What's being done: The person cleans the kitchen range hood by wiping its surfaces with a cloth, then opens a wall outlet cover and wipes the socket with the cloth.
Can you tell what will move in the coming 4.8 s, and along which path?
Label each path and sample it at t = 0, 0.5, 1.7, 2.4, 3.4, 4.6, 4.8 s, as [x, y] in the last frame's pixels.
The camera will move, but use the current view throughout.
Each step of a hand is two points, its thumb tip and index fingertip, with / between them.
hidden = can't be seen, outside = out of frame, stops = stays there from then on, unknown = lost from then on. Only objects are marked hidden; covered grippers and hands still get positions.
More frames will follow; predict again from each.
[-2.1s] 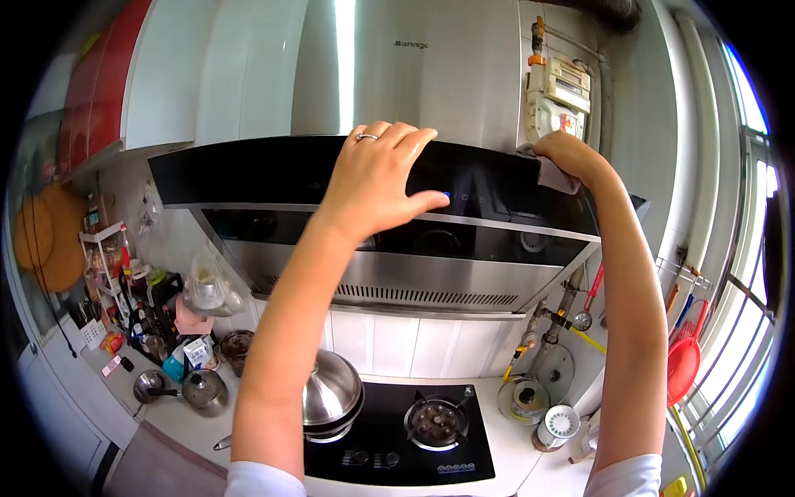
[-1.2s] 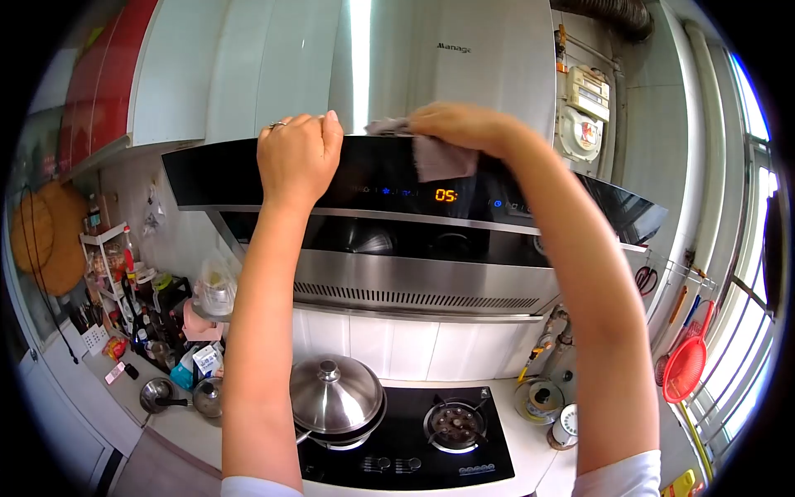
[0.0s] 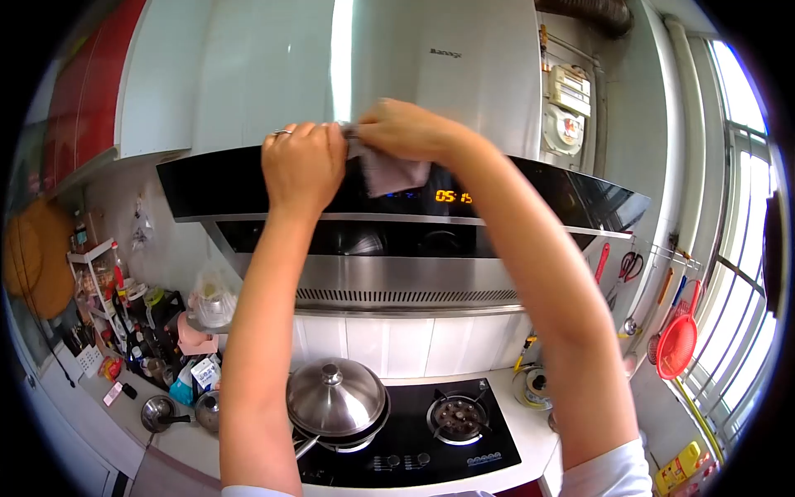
grey-pink cleaning cloth: [389, 169] [585, 191] [601, 191] [559, 177] [452, 151] [361, 141] [477, 144]
left hand: [334, 125]/[322, 143] [334, 126]/[323, 140] [322, 124]/[315, 138] [336, 124]/[323, 139] [249, 138]/[242, 155] [245, 142]/[242, 147] [246, 143]/[244, 149]
right hand: [358, 133]/[367, 142] [578, 172]/[573, 168] [591, 171]/[584, 171] [521, 149]/[526, 156] [398, 143]/[418, 137] [336, 137]/[343, 138] [459, 152]/[464, 145]

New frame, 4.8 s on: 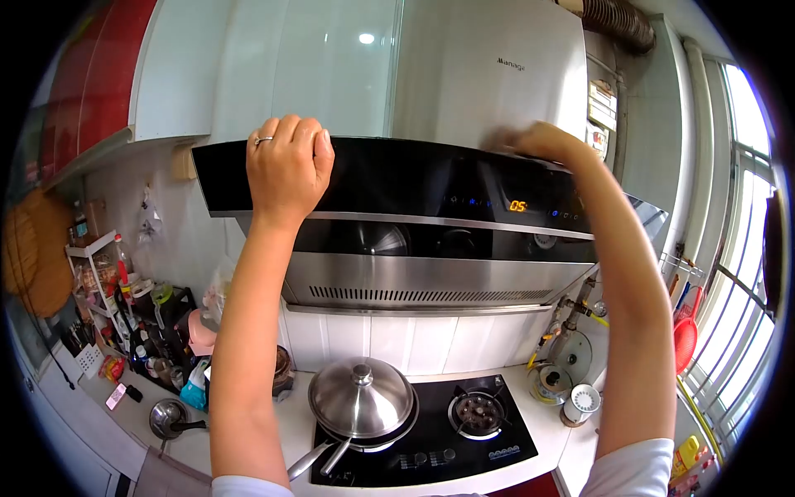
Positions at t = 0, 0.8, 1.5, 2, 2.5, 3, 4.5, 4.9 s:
grey-pink cleaning cloth: [528, 154] [538, 161] [554, 176] [474, 156] [581, 179] [613, 190] [605, 281] [543, 266]
left hand: [322, 131]/[315, 137] [323, 132]/[314, 140] [321, 129]/[315, 135] [323, 129]/[313, 140] [435, 116]/[413, 135] [439, 116]/[418, 132] [504, 165]/[509, 164] [562, 285]/[535, 218]
right hand: [513, 160]/[514, 153] [512, 148]/[514, 148] [510, 157]/[522, 157] [438, 144]/[439, 146] [569, 173]/[562, 170] [604, 187]/[598, 182] [595, 277]/[594, 272] [548, 282]/[541, 257]

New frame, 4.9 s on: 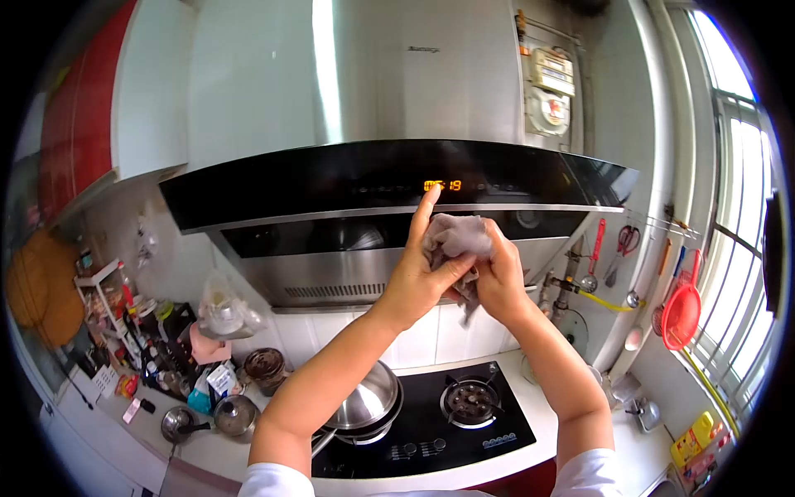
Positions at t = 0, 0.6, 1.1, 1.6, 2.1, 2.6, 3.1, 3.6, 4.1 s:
grey-pink cleaning cloth: [456, 242] [315, 168] [244, 185] [233, 141] [334, 135] [375, 133] [300, 192] [307, 224] [230, 238]
left hand: [472, 259]/[442, 195] [353, 218]/[352, 179] [284, 210]/[256, 181] [236, 153]/[228, 149] [313, 134]/[311, 144] [354, 143]/[358, 131] [313, 204]/[312, 202] [317, 228]/[311, 229] [214, 241]/[216, 233]
right hand: [469, 258]/[456, 233] [421, 128]/[432, 140] [420, 130]/[430, 139] [421, 130]/[430, 141] [424, 133]/[434, 143] [487, 136]/[486, 132] [563, 148]/[556, 145] stops

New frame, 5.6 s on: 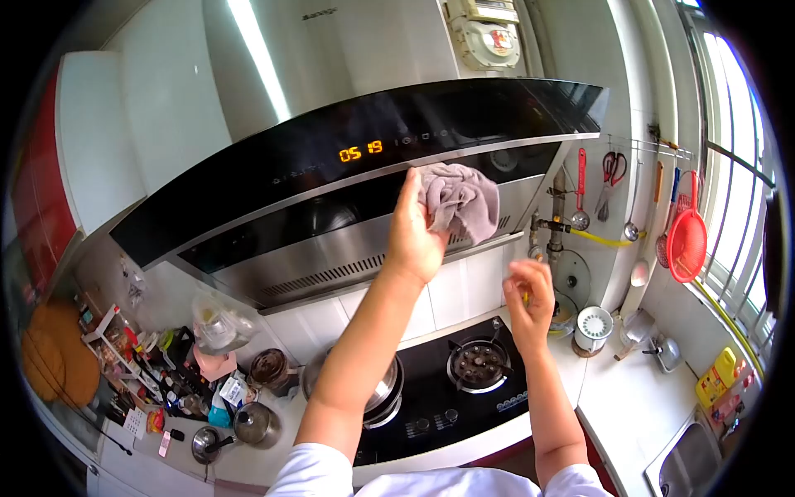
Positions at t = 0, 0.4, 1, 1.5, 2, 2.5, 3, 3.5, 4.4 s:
grey-pink cleaning cloth: [460, 199] [497, 252] [378, 196] [454, 170] [553, 149] [581, 172] [571, 153] [567, 148] [574, 144]
left hand: [408, 169]/[447, 165] [492, 226]/[508, 233] [348, 91]/[330, 107] [350, 94]/[330, 104] [350, 99]/[331, 104] [357, 99]/[337, 102] [347, 96]/[329, 100] stops
right hand: [504, 288]/[509, 268] [467, 259]/[482, 223] [368, 190]/[395, 169] [434, 160]/[453, 155] [541, 135]/[545, 133] [584, 165]/[582, 161] [565, 143]/[577, 140] [562, 144]/[570, 136] [569, 141]/[583, 133]

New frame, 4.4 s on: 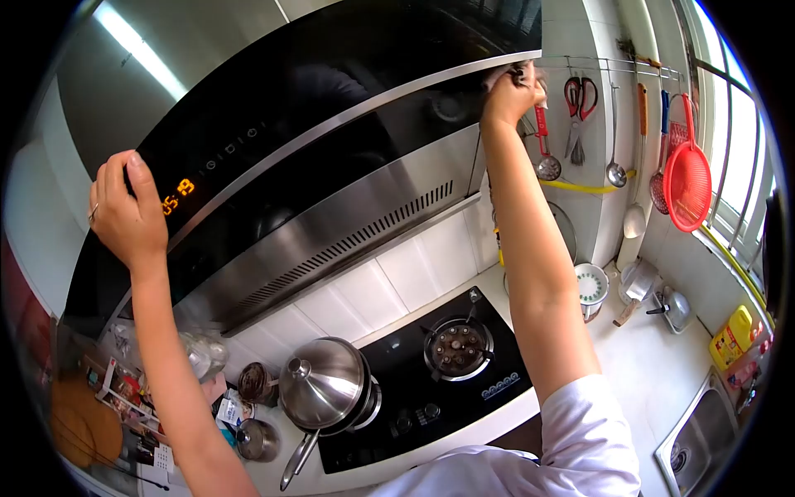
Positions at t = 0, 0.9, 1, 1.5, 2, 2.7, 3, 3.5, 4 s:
grey-pink cleaning cloth: [514, 75] [402, 127] [423, 123] [412, 125] [406, 137] [490, 96] [432, 124] [378, 171] [355, 195]
black glass range hood flap: [320, 170] [320, 170] [320, 170] [298, 189] [312, 181] [318, 177] [309, 181] [310, 182] [299, 190]
left hand: [134, 156]/[133, 156] [138, 164]/[131, 147] [128, 228]/[106, 199] [161, 284]/[160, 279] [151, 287]/[159, 273] [153, 290]/[159, 271] [154, 289]/[159, 271] [157, 295]/[160, 282] [206, 312]/[202, 291]
right hand: [506, 71]/[524, 57] [407, 127]/[407, 105] [418, 125]/[415, 100] [411, 116]/[436, 90] [401, 127]/[427, 111] [467, 89]/[491, 83] [415, 120]/[419, 108] [378, 191]/[364, 177] [350, 206]/[344, 194]

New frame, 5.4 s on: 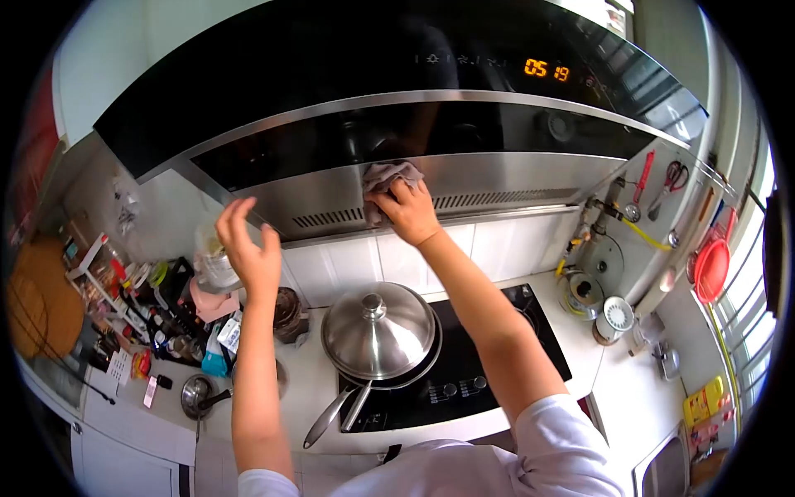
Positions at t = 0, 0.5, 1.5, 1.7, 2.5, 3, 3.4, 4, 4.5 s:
grey-pink cleaning cloth: [389, 184] [561, 184] [560, 203] [505, 212] [427, 217] [373, 224] [298, 226] [233, 251] [258, 223]
left hand: [265, 230]/[248, 202] [338, 221]/[345, 176] [415, 204]/[416, 156] [413, 204]/[417, 157] [375, 230]/[386, 184] [302, 332]/[291, 303] [306, 327]/[299, 299] [237, 254]/[223, 241] [273, 222]/[248, 221]
right hand: [386, 209]/[373, 196] [554, 188]/[558, 180] [555, 199]/[562, 200] [507, 215]/[515, 207] [432, 212]/[436, 204] [367, 213]/[374, 203] [288, 223]/[294, 210] [264, 278]/[243, 240] [372, 217]/[366, 194]

